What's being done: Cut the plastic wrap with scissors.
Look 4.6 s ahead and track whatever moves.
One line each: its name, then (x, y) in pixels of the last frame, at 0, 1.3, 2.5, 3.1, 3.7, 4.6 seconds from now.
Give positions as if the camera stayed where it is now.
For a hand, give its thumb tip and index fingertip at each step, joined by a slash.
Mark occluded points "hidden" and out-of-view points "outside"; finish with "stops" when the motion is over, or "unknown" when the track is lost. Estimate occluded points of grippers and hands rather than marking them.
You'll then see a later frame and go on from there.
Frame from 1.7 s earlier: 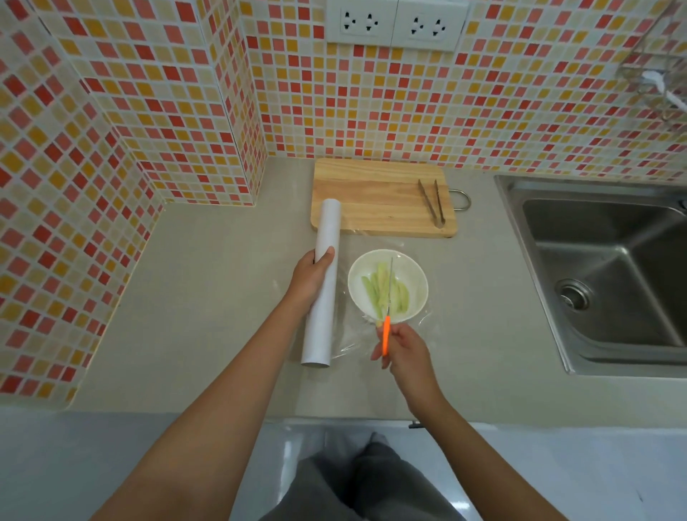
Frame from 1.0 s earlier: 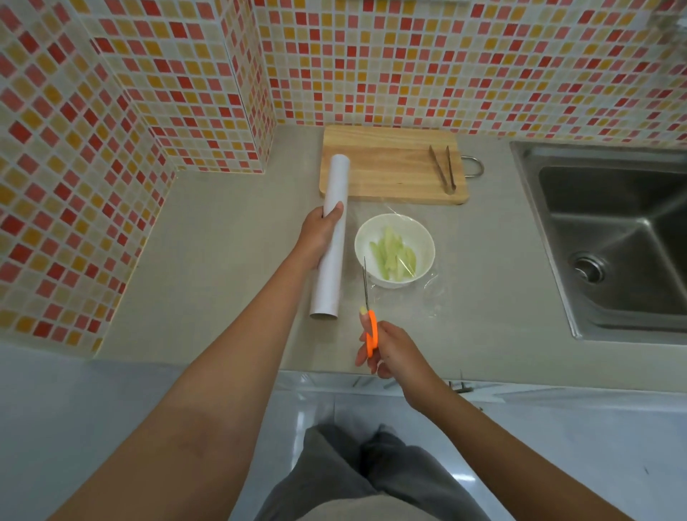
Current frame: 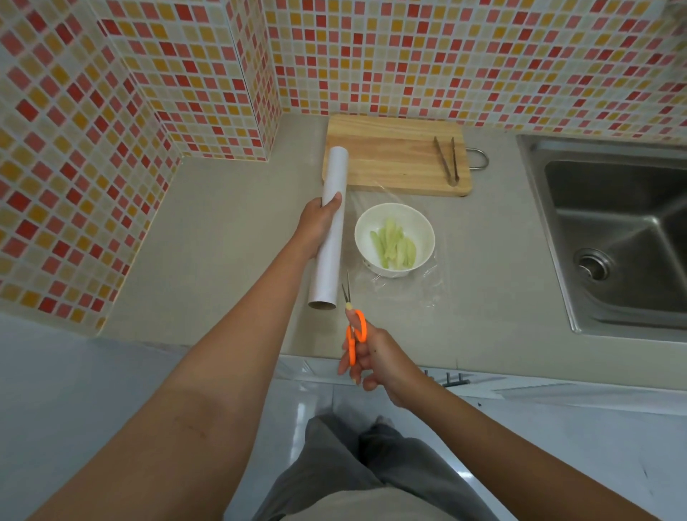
orange-handled scissors: (351, 314) (351, 304) (348, 297) (349, 294) (351, 287) (355, 263)
left hand: (339, 194)/(339, 210) (339, 194)/(339, 209) (326, 195)/(335, 211) (326, 196)/(336, 211) (325, 197)/(333, 210) (322, 199)/(332, 214)
right hand: (344, 307)/(346, 350) (346, 302)/(342, 334) (341, 295)/(340, 329) (344, 293)/(342, 328) (346, 284)/(347, 319) (349, 257)/(353, 298)

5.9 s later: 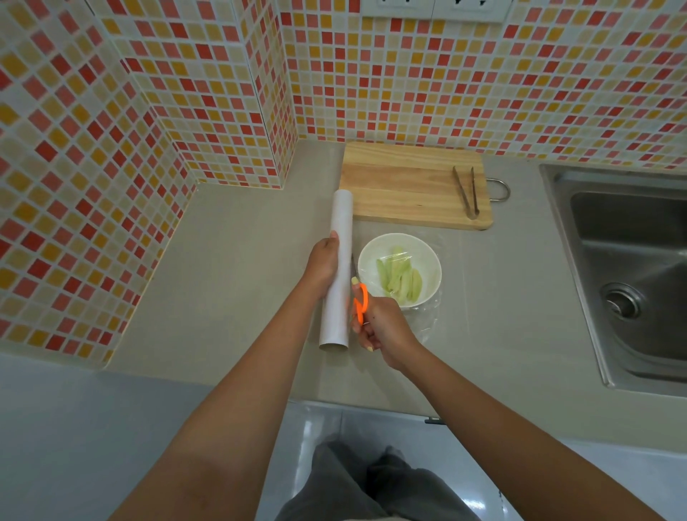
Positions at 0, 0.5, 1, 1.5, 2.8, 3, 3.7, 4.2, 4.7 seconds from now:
orange-handled scissors: (359, 286) (358, 273) (358, 261) (360, 254) (366, 227) (365, 225) (368, 217) (368, 208) (366, 202)
right hand: (353, 281)/(355, 317) (351, 271)/(352, 305) (351, 257)/(353, 295) (353, 251)/(355, 289) (360, 222)/(360, 257) (360, 221)/(362, 255) (365, 212)/(364, 243) (364, 205)/(367, 232) (361, 200)/(363, 227)

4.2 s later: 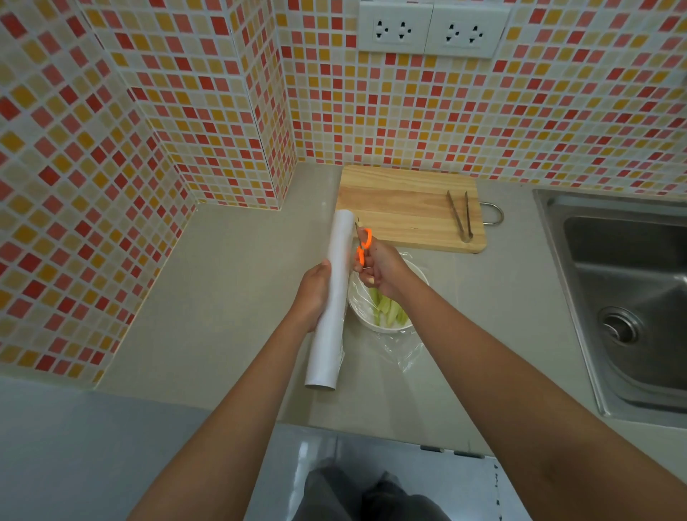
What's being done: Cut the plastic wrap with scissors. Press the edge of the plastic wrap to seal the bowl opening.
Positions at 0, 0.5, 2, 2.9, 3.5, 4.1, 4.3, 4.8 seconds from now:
white roll of plastic wrap: (335, 294) (333, 297) (321, 289) (308, 311) (307, 312) stops
orange-handled scissors: (361, 233) (359, 227) (451, 243) (473, 313) stops
white bowl of green vegetable slices: (389, 294) (389, 294) (389, 294) (389, 294) (389, 294) (389, 294) (390, 294) (406, 295)
clear plastic wrap sheet: (389, 301) (387, 301) (388, 301) (388, 301) (388, 301) (388, 301) (390, 301) (405, 302)
left hand: (326, 261)/(344, 276) (324, 263)/(342, 277) (321, 252)/(332, 264) (316, 282)/(305, 288) (317, 281)/(296, 280) (350, 260)/(355, 281) (355, 261)/(358, 285) (370, 265)/(380, 276)
right hand: (358, 229)/(360, 255) (355, 224)/(356, 251) (447, 244)/(442, 270) (473, 323)/(487, 336) (477, 324)/(487, 332) (440, 268)/(444, 266) (426, 266)/(418, 267) (447, 264)/(438, 282)

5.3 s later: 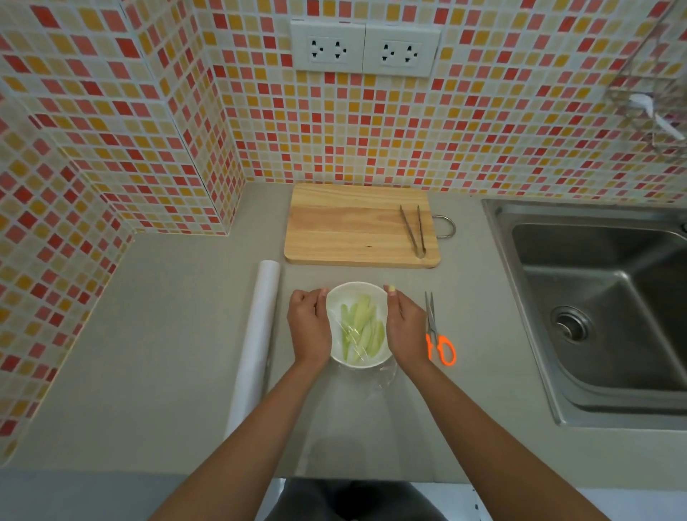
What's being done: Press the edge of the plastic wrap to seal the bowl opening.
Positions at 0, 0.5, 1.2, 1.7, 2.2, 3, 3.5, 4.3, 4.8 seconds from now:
left hand: (319, 291)/(327, 293) (315, 291)/(322, 292) (311, 285)/(320, 298) (317, 293)/(326, 302) (325, 293)/(336, 286) (328, 294)/(343, 291) (330, 297)/(343, 294) (331, 294)/(346, 294) (313, 283)/(324, 281)
right hand: (394, 290)/(380, 304) (391, 286)/(376, 296) (393, 287)/(380, 306) (391, 286)/(376, 291) (395, 288)/(378, 290) (399, 289)/(382, 291) (401, 289)/(384, 293) (403, 290)/(382, 292) (409, 294)/(385, 300)

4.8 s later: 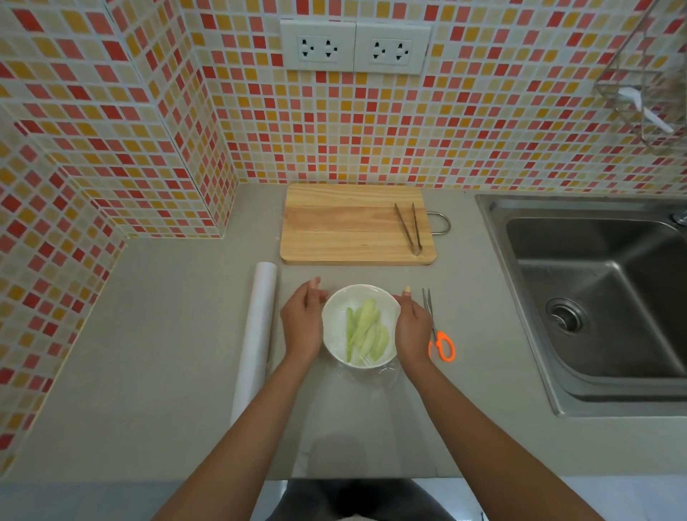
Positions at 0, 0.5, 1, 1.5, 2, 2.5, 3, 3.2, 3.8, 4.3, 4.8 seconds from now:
left hand: (311, 284)/(322, 281) (326, 290)/(330, 278) (323, 280)/(334, 273) (322, 266)/(339, 280) (334, 297)/(336, 311) (319, 294)/(320, 307) (317, 308)/(320, 310) (323, 310)/(329, 306) (338, 286)/(334, 307) (339, 299)/(329, 302) (337, 304)/(352, 295)
right hand: (407, 292)/(384, 299) (386, 285)/(377, 304) (392, 286)/(384, 307) (390, 291)/(375, 291) (394, 298)/(381, 293) (402, 300)/(386, 297) (401, 303)/(399, 321) (402, 302)/(398, 321) (400, 301)/(397, 320) (400, 302)/(389, 315) (403, 301)/(386, 300)

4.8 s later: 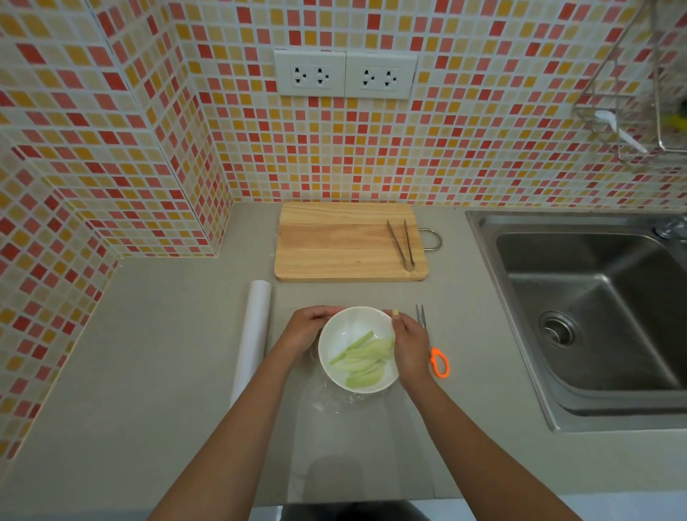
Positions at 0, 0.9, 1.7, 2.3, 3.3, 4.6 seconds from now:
white bowl of green vegetable slices: (361, 349) (362, 346) (360, 344) (357, 341) (351, 338) (351, 342)
clear plastic wrap sheet: (359, 353) (361, 350) (360, 346) (357, 344) (350, 342) (350, 346)
left hand: (332, 321)/(346, 312) (333, 302)/(344, 291) (308, 305)/(323, 294) (312, 288)/(338, 287) (290, 278)/(312, 287) (304, 314)/(305, 301)
right hand: (396, 318)/(380, 316) (396, 317)/(379, 313) (371, 296)/(362, 295) (390, 318)/(374, 313) (394, 309)/(379, 307) (385, 315)/(371, 322)

